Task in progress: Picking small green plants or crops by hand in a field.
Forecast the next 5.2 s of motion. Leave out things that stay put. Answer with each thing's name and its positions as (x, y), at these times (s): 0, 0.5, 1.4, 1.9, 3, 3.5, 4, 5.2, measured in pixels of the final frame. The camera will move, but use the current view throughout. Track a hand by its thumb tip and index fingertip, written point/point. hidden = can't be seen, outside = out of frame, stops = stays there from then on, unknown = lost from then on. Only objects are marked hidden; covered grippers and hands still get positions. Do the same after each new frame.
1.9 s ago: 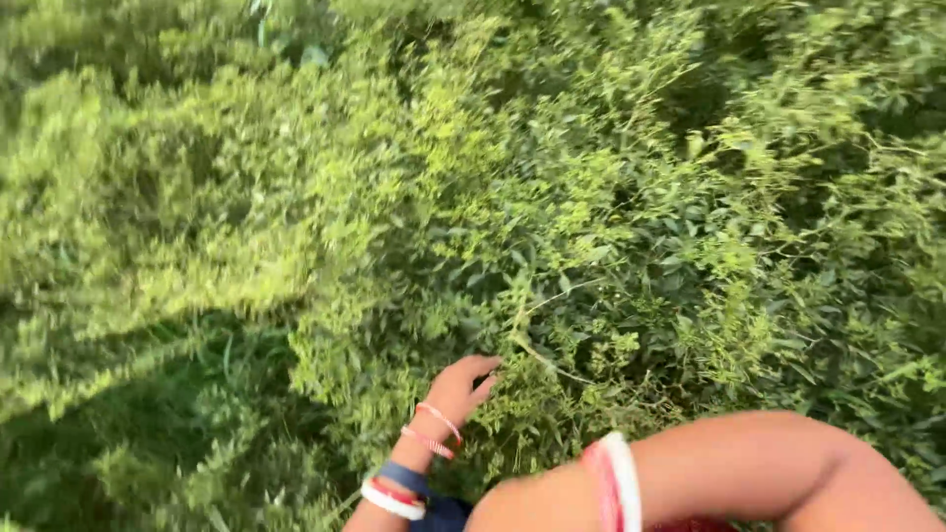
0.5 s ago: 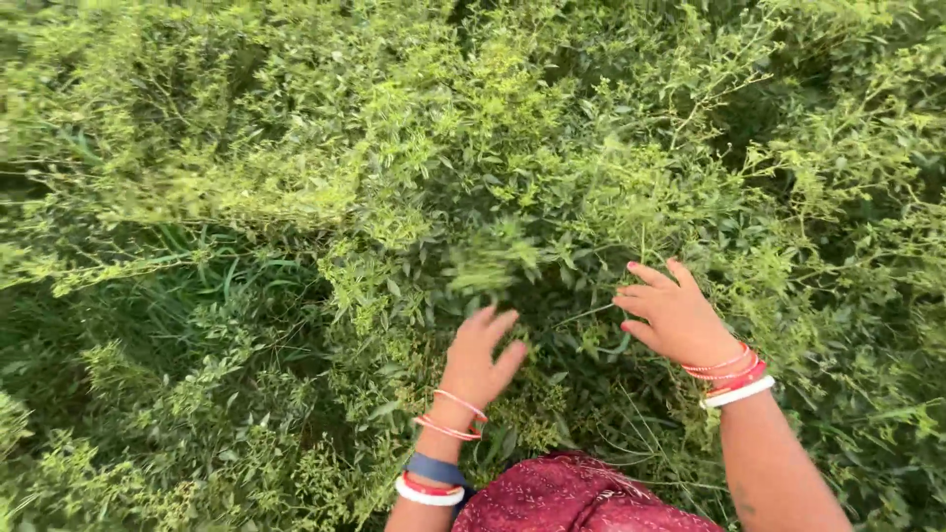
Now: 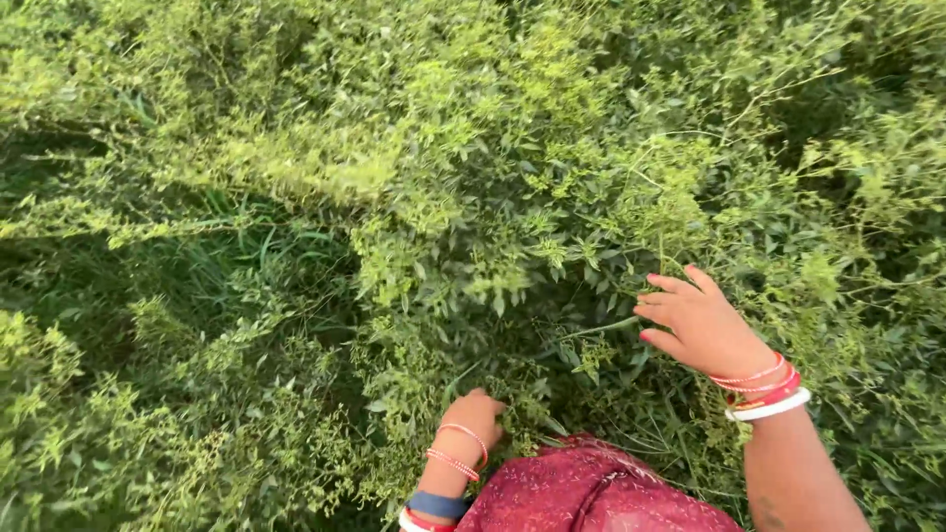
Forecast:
left hand: (496, 432)/(503, 412) (420, 391)/(417, 379) (518, 327)/(516, 320) (443, 297)/(428, 278) (571, 379)/(562, 351) (564, 376)/(555, 338) (536, 279)/(525, 249) (537, 263)/(520, 245)
right hand: (644, 336)/(634, 308) (640, 332)/(629, 304) (605, 331)/(566, 289) (622, 319)/(606, 274) (577, 332)/(560, 311) (587, 357)/(566, 328) (750, 156)/(739, 137) (502, 374)/(486, 318)

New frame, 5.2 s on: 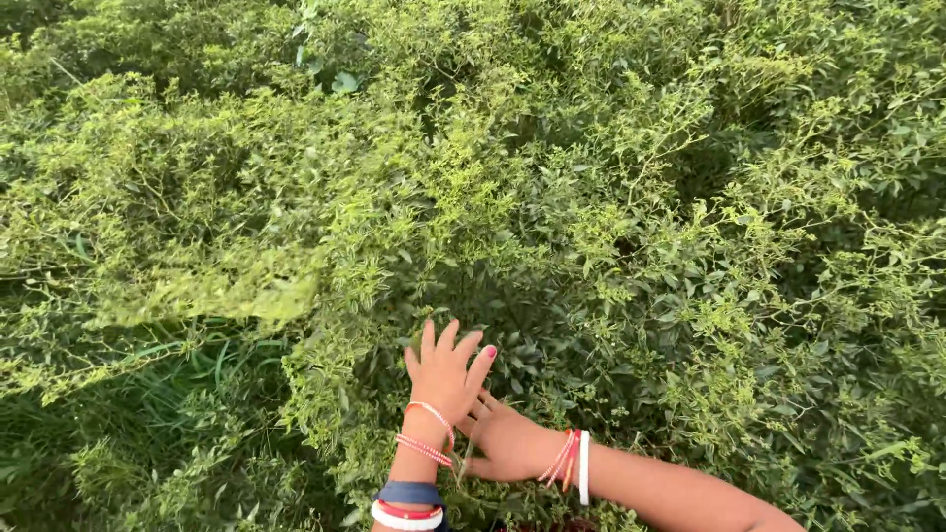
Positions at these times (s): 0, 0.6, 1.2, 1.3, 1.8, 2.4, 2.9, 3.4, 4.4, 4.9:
leafy green chili branch: hidden hidden hidden hidden (453, 207) (453, 207) (453, 207) (453, 207) (453, 207) (438, 270)
left hand: (491, 356)/(477, 336) (468, 401)/(463, 392) (469, 443)/(468, 403) (467, 449)/(467, 406) (463, 454)/(467, 414) (483, 440)/(469, 419) (473, 402)/(463, 373) (483, 423)/(474, 414) (495, 455)/(484, 427) (496, 455)/(485, 427)
right hand: (464, 473)/(448, 412) (482, 477)/(467, 428) (511, 357)/(501, 336) (519, 305)/(516, 291) (535, 242)/(527, 259) (475, 415)/(472, 392) (478, 413)/(467, 396) (478, 451)/(474, 436) (493, 221)/(525, 188) (484, 326)/(466, 313)

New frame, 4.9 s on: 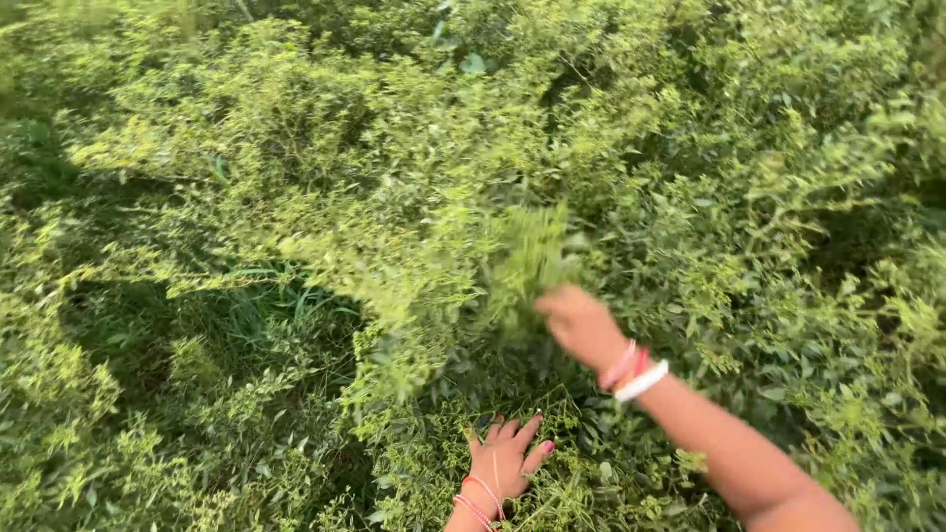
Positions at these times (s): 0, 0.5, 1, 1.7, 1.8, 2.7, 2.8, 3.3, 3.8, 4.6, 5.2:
leafy green chili branch: (532, 259) (563, 379) (563, 386) (617, 389) (653, 385) (627, 370) (624, 363) (618, 355) (613, 353) (603, 347) (598, 342)
left hand: (546, 447)/(535, 417) (521, 467)/(515, 450) (511, 486)/(507, 474) (582, 395)/(580, 362) (616, 383)/(615, 346) (594, 427)/(586, 405) (594, 428)/(586, 404) (586, 432)/(583, 403) (590, 430)/(586, 401) (590, 424)/(587, 397) (607, 421)/(600, 397)
right hand: (554, 319)/(538, 304) (559, 458)/(539, 436) (563, 479)/(550, 466) (569, 471)/(557, 454) (568, 481)/(554, 463) (747, 286)/(747, 298) (736, 283)/(731, 286) (720, 315)/(718, 313) (723, 297)/(719, 297) (701, 328)/(700, 337) (734, 282)/(731, 286)

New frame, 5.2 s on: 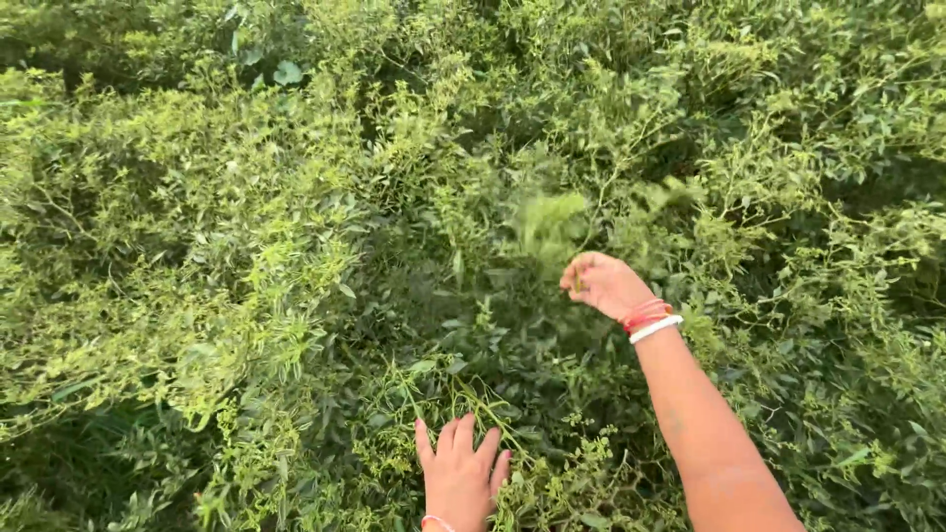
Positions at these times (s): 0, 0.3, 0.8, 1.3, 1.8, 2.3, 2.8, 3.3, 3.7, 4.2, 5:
leafy green chili branch: (458, 414) (463, 410) (477, 396) (470, 390) (469, 390) (468, 392) (464, 395) (458, 392) (458, 382) (458, 397) hidden
left hand: (505, 454)/(493, 431) (513, 451)/(500, 430) (526, 437)/(512, 416) (521, 431)/(506, 408) (516, 430)/(504, 408) (517, 431)/(504, 409) (516, 436)/(503, 413) (508, 431)/(495, 397) (501, 428)/(488, 386) (501, 440)/(494, 401) (415, 439)/(388, 412)
right hand: (583, 271)/(582, 275) (581, 211)/(580, 212) (509, 266)/(505, 270) (515, 369)/(527, 365) (519, 371)/(529, 369) (524, 368)/(527, 359) (527, 370)/(530, 361) (540, 355)/(537, 341) (539, 329)/(530, 315) (399, 360)/(368, 361) (462, 329)/(462, 330)

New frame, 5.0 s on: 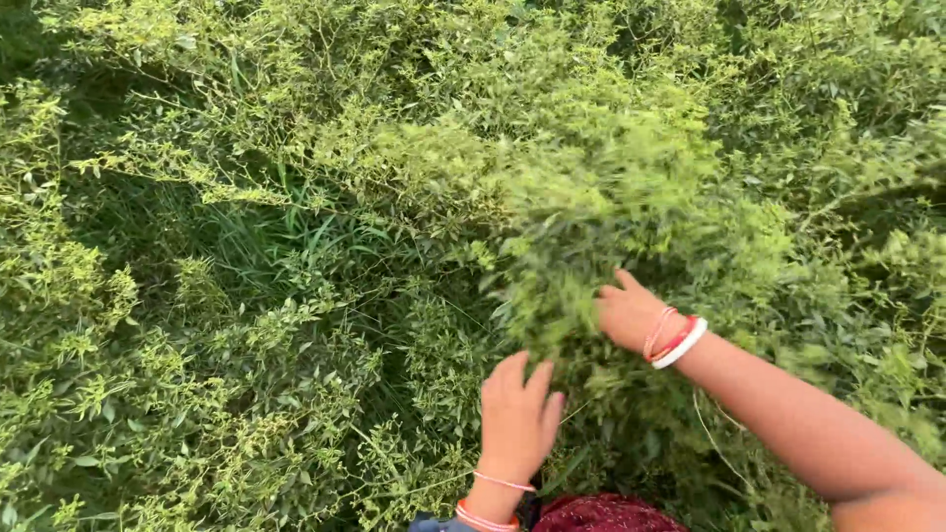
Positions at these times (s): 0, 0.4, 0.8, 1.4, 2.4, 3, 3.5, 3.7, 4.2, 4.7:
left hand: (559, 397)/(546, 362) (533, 329)/(481, 287) (657, 373)/(628, 315) (667, 400)/(660, 348) (578, 386)/(565, 373) (571, 404)/(550, 389) (586, 406)/(586, 385) (591, 416)/(587, 409) (577, 402)/(580, 380) (545, 409)/(545, 393)
right hand: (609, 327)/(605, 329) (636, 322)/(621, 323) (656, 271)/(623, 260) (629, 308)/(616, 305) (657, 331)/(642, 329) (634, 347)/(609, 339) (669, 364)/(638, 356) (695, 366)/(658, 358) (576, 305)/(552, 291) (582, 240)/(574, 227)

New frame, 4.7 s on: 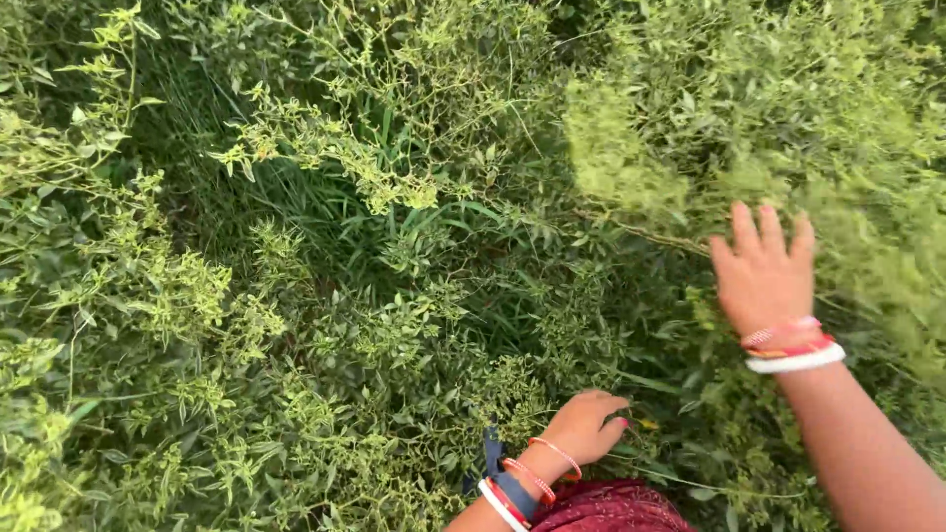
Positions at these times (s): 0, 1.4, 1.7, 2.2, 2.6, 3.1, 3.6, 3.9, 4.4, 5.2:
small red chili pepper: hidden (553, 339) (573, 359) (579, 389) (584, 399) (597, 349) hidden hidden hidden hidden
left hand: (623, 425)/(625, 405) (564, 393)/(565, 381) (572, 391)/(561, 371) (562, 390)/(571, 389) (569, 403)/(577, 407) (477, 399)/(480, 390) (528, 425)/(538, 416) (577, 416)/(566, 406) (581, 438)/(564, 411) (597, 420)/(575, 393)
right hand: (727, 261)/(720, 242) (577, 341)/(577, 342) (566, 368)/(566, 374) (574, 407)/(576, 400) (582, 427)/(576, 414) (591, 400)/(576, 398) (569, 306)/(570, 317) (574, 296)/(574, 308) (566, 307)/(565, 317) (586, 325)/(584, 333)

